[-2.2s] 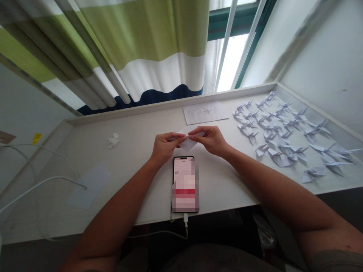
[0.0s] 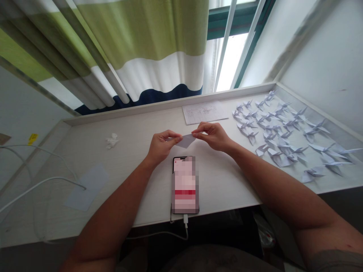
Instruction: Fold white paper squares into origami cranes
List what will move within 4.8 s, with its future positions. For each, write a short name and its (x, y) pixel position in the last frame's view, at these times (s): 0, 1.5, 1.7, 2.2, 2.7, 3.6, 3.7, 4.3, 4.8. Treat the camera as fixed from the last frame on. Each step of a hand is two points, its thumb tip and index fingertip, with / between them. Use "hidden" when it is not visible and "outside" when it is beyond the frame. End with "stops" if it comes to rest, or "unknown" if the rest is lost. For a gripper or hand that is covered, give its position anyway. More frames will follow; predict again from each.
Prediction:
left hand: (185, 138)/(182, 137) (182, 132)/(181, 136) (181, 132)/(179, 135) (187, 138)/(180, 129) (182, 136)/(176, 128) (183, 138)/(182, 136) (183, 138)/(182, 136) (185, 140)/(180, 136) (183, 137)/(180, 129)
right hand: (191, 135)/(191, 135) (192, 130)/(194, 135) (192, 132)/(188, 139) (189, 140)/(186, 134) (192, 138)/(189, 128) (193, 133)/(194, 129) (193, 133)/(194, 130) (191, 136)/(191, 134) (193, 131)/(193, 126)

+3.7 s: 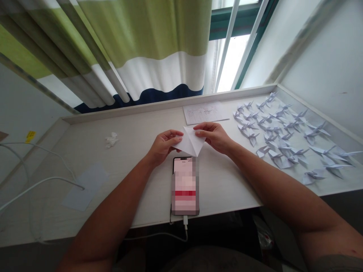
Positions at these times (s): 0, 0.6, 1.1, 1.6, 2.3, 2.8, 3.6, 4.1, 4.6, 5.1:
left hand: (184, 139)/(183, 136) (186, 140)/(181, 136) (184, 137)/(181, 129) (183, 137)/(180, 132) (186, 139)/(186, 135) (187, 137)/(185, 137) (187, 139)/(183, 140) (188, 140)/(185, 140) (191, 142)/(188, 143) (175, 128)/(176, 135)
right hand: (194, 133)/(195, 130) (192, 136)/(192, 134) (195, 131)/(194, 126) (192, 135)/(192, 130) (190, 135)/(189, 136) (190, 134)/(189, 137) (191, 134)/(192, 132) (194, 127)/(196, 137) (186, 140)/(190, 145) (196, 128)/(198, 134)

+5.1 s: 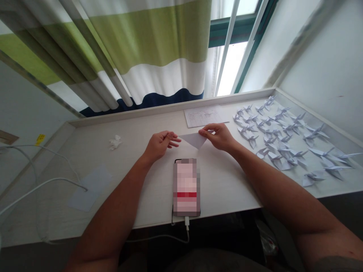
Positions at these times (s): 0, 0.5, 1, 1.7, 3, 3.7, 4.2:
white origami paper square: (195, 140) (193, 143) (192, 136) (193, 138) (187, 135) stops
left hand: (176, 131)/(177, 138) (185, 138)/(184, 146) (181, 136)/(181, 139) (182, 141)/(182, 144) (183, 139)/(179, 133) (188, 142)/(183, 133) (184, 138)/(179, 131)
right hand: (197, 131)/(198, 136) (195, 134)/(197, 139) (200, 123)/(199, 137) (198, 125)/(197, 133) (194, 133)/(194, 124) (191, 137)/(188, 130) (192, 136)/(193, 131)

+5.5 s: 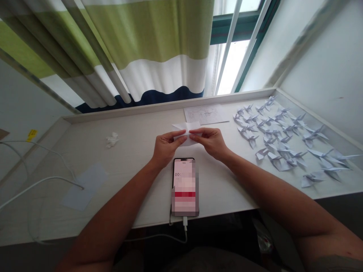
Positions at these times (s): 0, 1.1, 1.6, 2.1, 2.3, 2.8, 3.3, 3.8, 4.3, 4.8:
white origami paper square: (188, 133) (188, 136) (189, 138) (189, 140) (188, 141) (185, 140) (186, 140) (187, 142) (185, 141) (188, 137)
left hand: (189, 138)/(186, 131) (189, 138)/(186, 135) (189, 137)/(186, 135) (189, 135)/(187, 136) (190, 135)/(186, 136) (188, 136)/(184, 137) (189, 138)/(182, 136) (187, 136)/(180, 139) (186, 135)/(179, 136) (189, 137)/(179, 137)

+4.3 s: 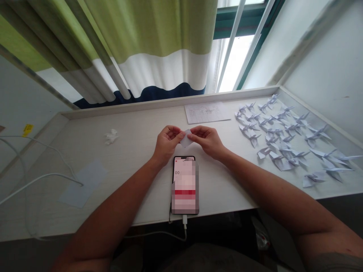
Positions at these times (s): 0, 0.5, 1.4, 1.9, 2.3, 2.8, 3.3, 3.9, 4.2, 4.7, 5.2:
white origami paper square: (186, 139) (189, 135) (190, 131) (189, 133) (189, 133) (191, 134) (192, 134) (193, 134) (194, 140) (195, 140) (191, 134)
left hand: (187, 133)/(180, 133) (189, 135)/(179, 134) (190, 141)/(187, 134) (187, 138)/(183, 136) (186, 137)/(184, 135) (187, 139)/(184, 137) (190, 137)/(185, 138) (191, 138)/(189, 139) (193, 142)/(190, 143) (195, 144)/(192, 144) (193, 138)/(192, 144)
right hand: (187, 136)/(189, 134) (190, 132)/(190, 129) (194, 129)/(195, 127) (192, 130)/(196, 129) (192, 130)/(197, 131) (190, 133)/(191, 127) (190, 134)/(192, 128) (189, 135)/(191, 129) (189, 134)/(190, 135) (191, 133)/(192, 136) (192, 129)/(195, 141)

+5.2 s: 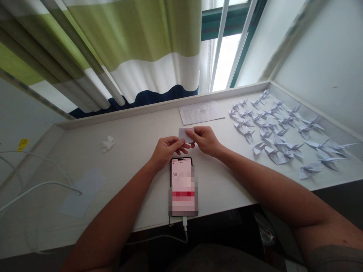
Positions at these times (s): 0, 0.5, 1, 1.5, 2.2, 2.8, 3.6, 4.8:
white origami paper square: (185, 135) (182, 136) (185, 142) (185, 145) (181, 138) (188, 140) (188, 144) (184, 143)
left hand: (187, 139)/(187, 145) (188, 140)/(188, 143) (191, 144)/(188, 150) (184, 134)/(183, 145) (186, 140)/(184, 141) (193, 148)/(190, 150) (184, 148)/(186, 146) (181, 146)/(182, 142)
right hand: (185, 130)/(190, 142) (184, 133)/(189, 143) (184, 133)/(187, 141) (183, 136)/(186, 143) (183, 139)/(186, 142) (185, 131)/(190, 138) (188, 137)/(188, 138) (186, 141)/(186, 145)

